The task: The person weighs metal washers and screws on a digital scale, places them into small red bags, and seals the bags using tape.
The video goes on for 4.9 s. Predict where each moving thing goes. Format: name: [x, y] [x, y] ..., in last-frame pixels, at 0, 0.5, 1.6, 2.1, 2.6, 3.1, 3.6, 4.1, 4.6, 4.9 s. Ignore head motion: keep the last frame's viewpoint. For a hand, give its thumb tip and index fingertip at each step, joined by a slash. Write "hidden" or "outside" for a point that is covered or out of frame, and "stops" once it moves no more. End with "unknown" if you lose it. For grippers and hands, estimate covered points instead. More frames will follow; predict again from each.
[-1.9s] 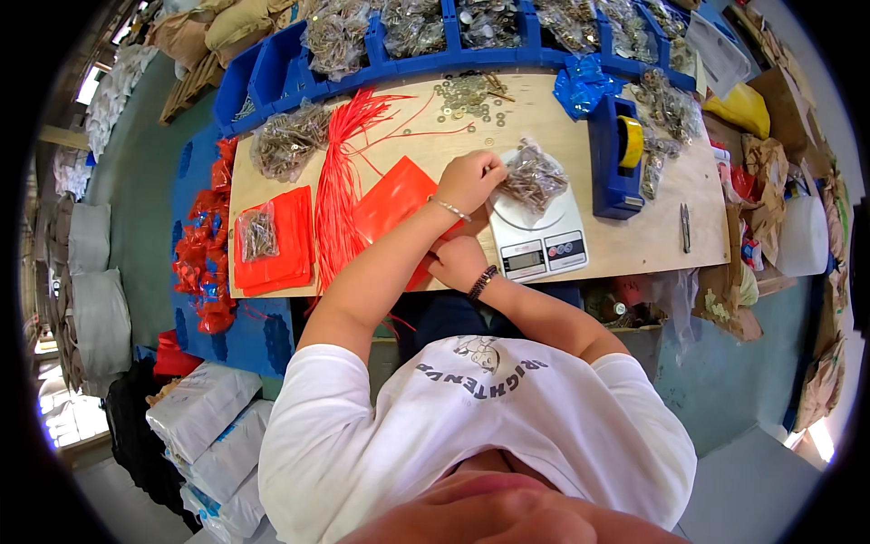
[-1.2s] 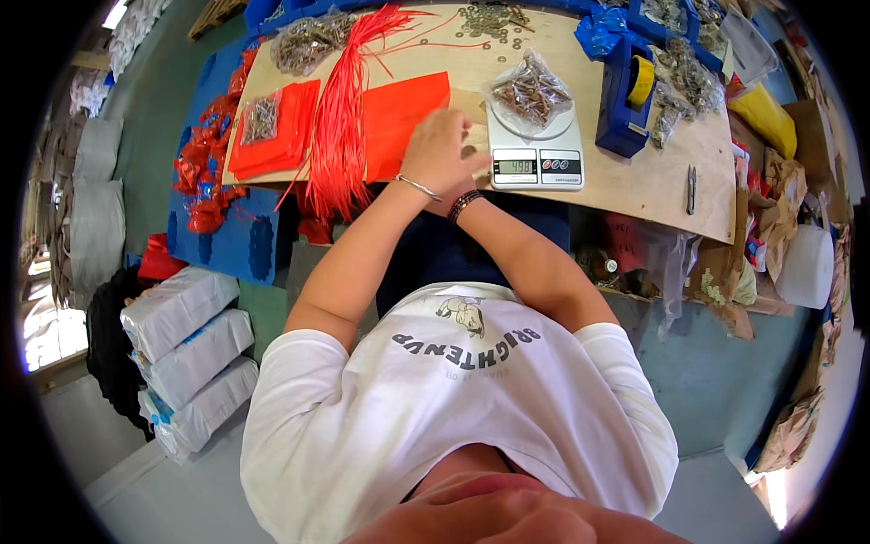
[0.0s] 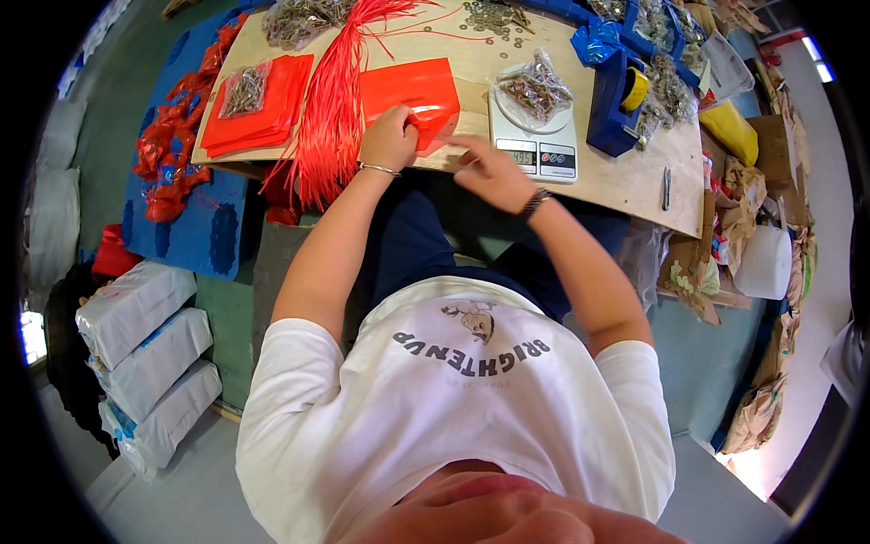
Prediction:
red plastic bag: [412, 98] [406, 94] [414, 91] [415, 60] [419, 57] [416, 70] [411, 68] [420, 71] stops
large clear packet of screws: [534, 91] [526, 91] [485, 105] [486, 110] hidden hidden hidden hidden hidden hidden
small clear packet of brass screws: hidden hidden hidden hidden hidden hidden hidden outside [516, 47] [515, 42]
left hand: [411, 126]/[411, 120] [412, 122]/[411, 115] [442, 107]/[445, 105] [466, 103]/[464, 98] [450, 88]/[450, 86] [446, 85]/[448, 86] [446, 85]/[448, 83] [448, 84]/[448, 86] stops
right hand: [460, 174]/[454, 136] [552, 103]/[516, 89] [485, 123]/[500, 96] [474, 103]/[477, 86] [435, 124]/[429, 116] outside outside outside [560, 112]/[565, 99] [546, 196]/[581, 144]

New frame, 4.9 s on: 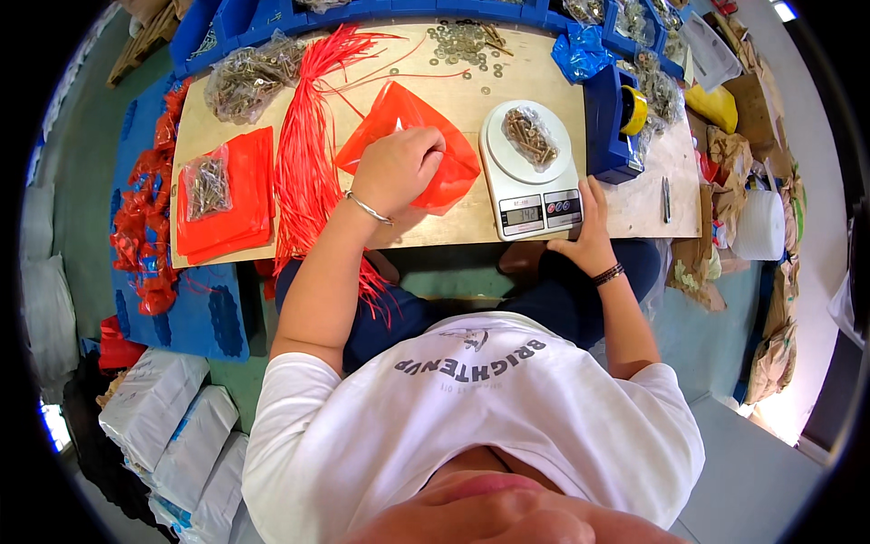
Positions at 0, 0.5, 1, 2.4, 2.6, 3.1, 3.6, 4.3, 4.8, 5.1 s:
narrow clear packet of washers: hidden hidden hidden hidden hidden [652, 144] [646, 134] [524, 100] [523, 115] [523, 115]
left hand: [436, 154]/[432, 150] [437, 154]/[434, 152] [435, 162]/[429, 158] [443, 164]/[435, 163] [450, 178]/[441, 176] [434, 150]/[428, 152] stops
right hand: [550, 237]/[580, 180] [533, 221]/[581, 170] [548, 208]/[593, 170] [438, 153]/[422, 139] [410, 147]/[393, 136] [432, 213]/[419, 200] [631, 144]/[650, 132] [533, 118]/[520, 95] [558, 22]/[565, 8] [560, 21]/[568, 14]

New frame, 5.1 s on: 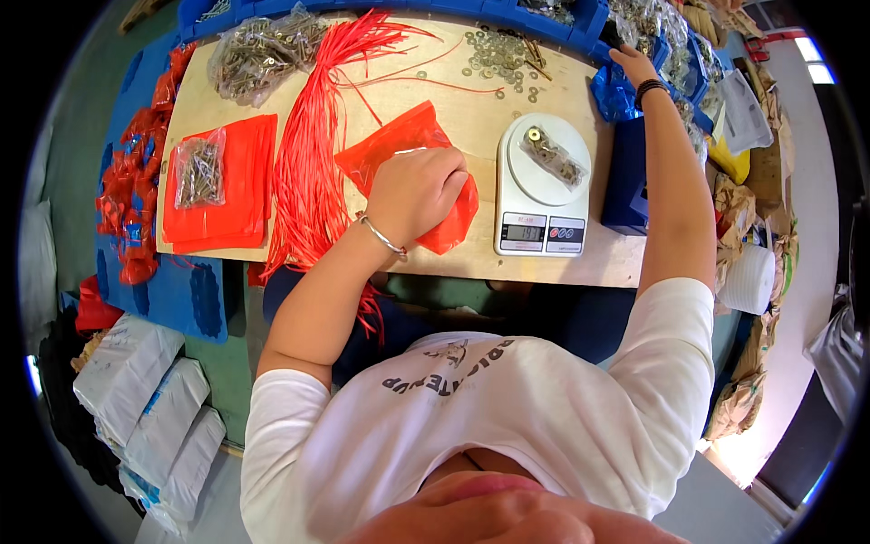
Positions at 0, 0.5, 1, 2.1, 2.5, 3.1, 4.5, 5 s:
red plastic bag: [408, 156] [400, 169] [403, 175] [395, 159] [386, 167] [376, 162] [397, 160] [404, 158]
narrow clear packet of washers: [553, 156] [553, 156] [553, 156] [531, 147] [486, 239] hidden hidden hidden
slim clear packet of screws: hidden [615, 120] [467, 248] hidden hidden hidden hidden hidden
clear packet of dark washers: hidden hidden hidden hidden hidden hidden outside [555, 143]
left hand: [452, 174]/[443, 174] [462, 197]/[451, 190] [435, 225]/[432, 218] [450, 216]/[441, 214] [466, 211]/[454, 206] [459, 207]/[446, 198] [446, 208]/[433, 204] [445, 205]/[434, 199]
right hand: [594, 46]/[602, 38] [633, 153]/[617, 134] [475, 254]/[472, 242] [540, 167]/[545, 149] [489, 226]/[476, 216] [414, 204]/[412, 182] [549, 6]/outside [576, 159]/[572, 130]

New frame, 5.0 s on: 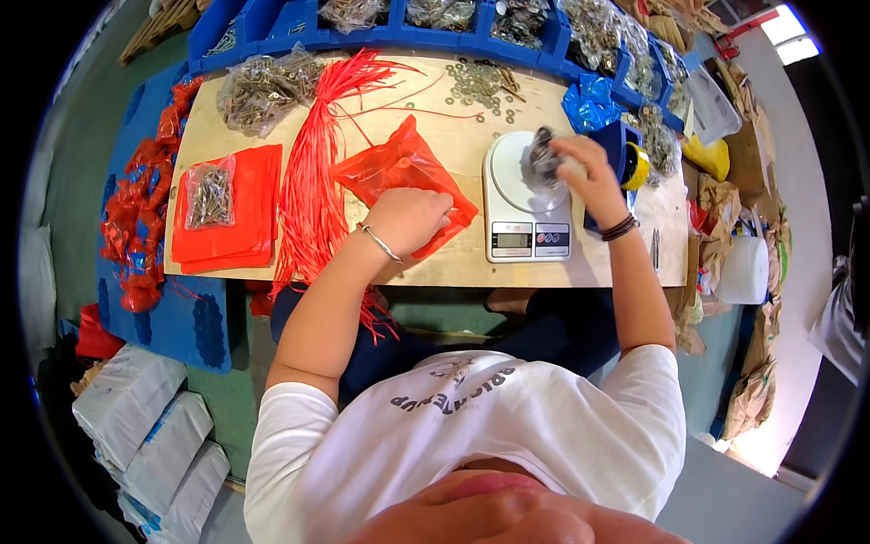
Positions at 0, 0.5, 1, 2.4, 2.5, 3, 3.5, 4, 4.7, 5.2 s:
clear packet of dark washers: [542, 160] [536, 166] [536, 166] [532, 160] [527, 167] [480, 213] [493, 228] [488, 266] [476, 249] [475, 245]
left hand: [443, 220]/[433, 216] [438, 219]/[428, 216] [439, 219]/[429, 215] [465, 225]/[458, 208] [468, 224]/[460, 200] [483, 240]/[479, 193] [485, 244]/[482, 214] [472, 254]/[465, 223] [442, 215]/[439, 211] [424, 226]/[437, 210]
right hand: [561, 170]/[555, 144] [592, 227]/[581, 238] [595, 224]/[584, 238] [528, 178]/[546, 144] [526, 186]/[541, 151] [496, 238]/[507, 202] [528, 216]/[525, 221] [502, 268]/[501, 249] [492, 259]/[500, 248] [492, 247]/[500, 240]

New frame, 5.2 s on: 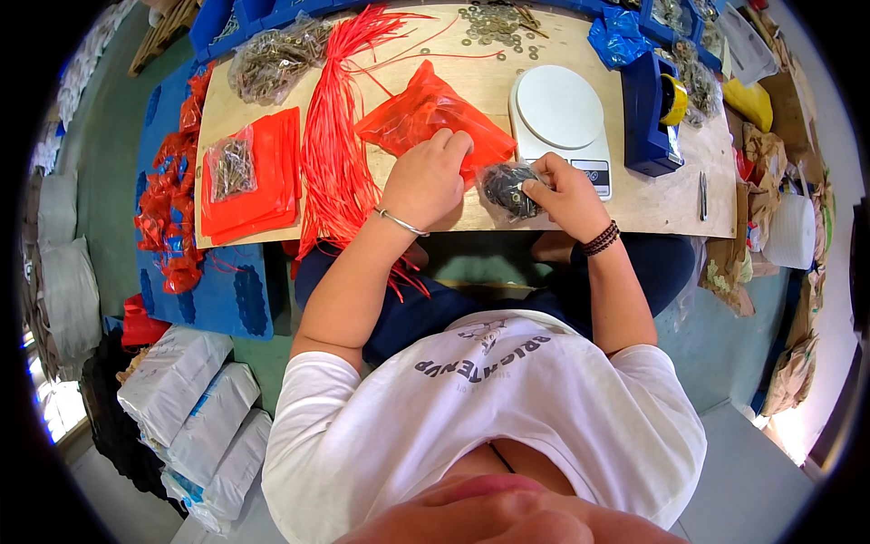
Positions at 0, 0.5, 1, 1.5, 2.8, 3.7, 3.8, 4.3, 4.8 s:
red plastic bag: [432, 118] [430, 116] [426, 113] [448, 116] [458, 123] [455, 123] [462, 122] [452, 116] [446, 88]
clear packet of dark washers: [510, 189] [507, 168] [493, 152] hidden hidden hidden hidden hidden hidden
left hand: [450, 169]/[461, 151] [457, 161]/[468, 141] [469, 155]/[460, 147] [487, 164]/[479, 161] [394, 103]/[419, 100] [399, 105]/[418, 110] [398, 104]/[413, 110] [378, 83]/[384, 104] [375, 66]/[379, 84]
right hand: [525, 188]/[534, 181] [527, 168]/[533, 166] [506, 167]/[513, 157] [475, 147]/[469, 132] [521, 119]/[523, 110] [489, 131]/[497, 98] [501, 131]/[514, 77] [508, 73]/[501, 80] [503, 47]/[504, 56]

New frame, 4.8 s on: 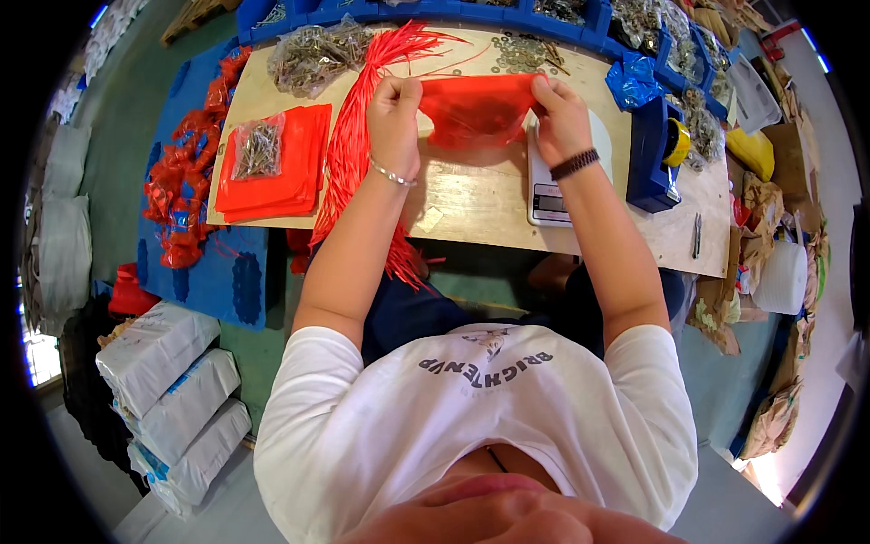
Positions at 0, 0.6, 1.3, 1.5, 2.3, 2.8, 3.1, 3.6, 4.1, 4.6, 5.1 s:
red plastic bag: [476, 109] [497, 122] [481, 143] [484, 142] [486, 143] [484, 144] [483, 144] [480, 142] [483, 143] [476, 142] [482, 150]
left hand: [417, 78]/[418, 94] [500, 139]/[475, 115] [491, 166]/[464, 176] [490, 165]/[462, 176] [486, 165]/[464, 176] [487, 166]/[463, 177] [490, 167]/[466, 177] [489, 168]/[466, 176] [493, 169]/[468, 176] [460, 184]/[444, 181] [446, 178]/[429, 178]
right hand: [533, 79]/[533, 87] [534, 120]/[529, 134] [524, 167]/[538, 169] [543, 164]/[555, 157] [679, 200]/[680, 202] [649, 216]/[647, 219] [648, 227]/[644, 231] [511, 164]/[520, 166] [519, 179]/[526, 153] [468, 204]/[481, 143] [639, 186]/[662, 159]

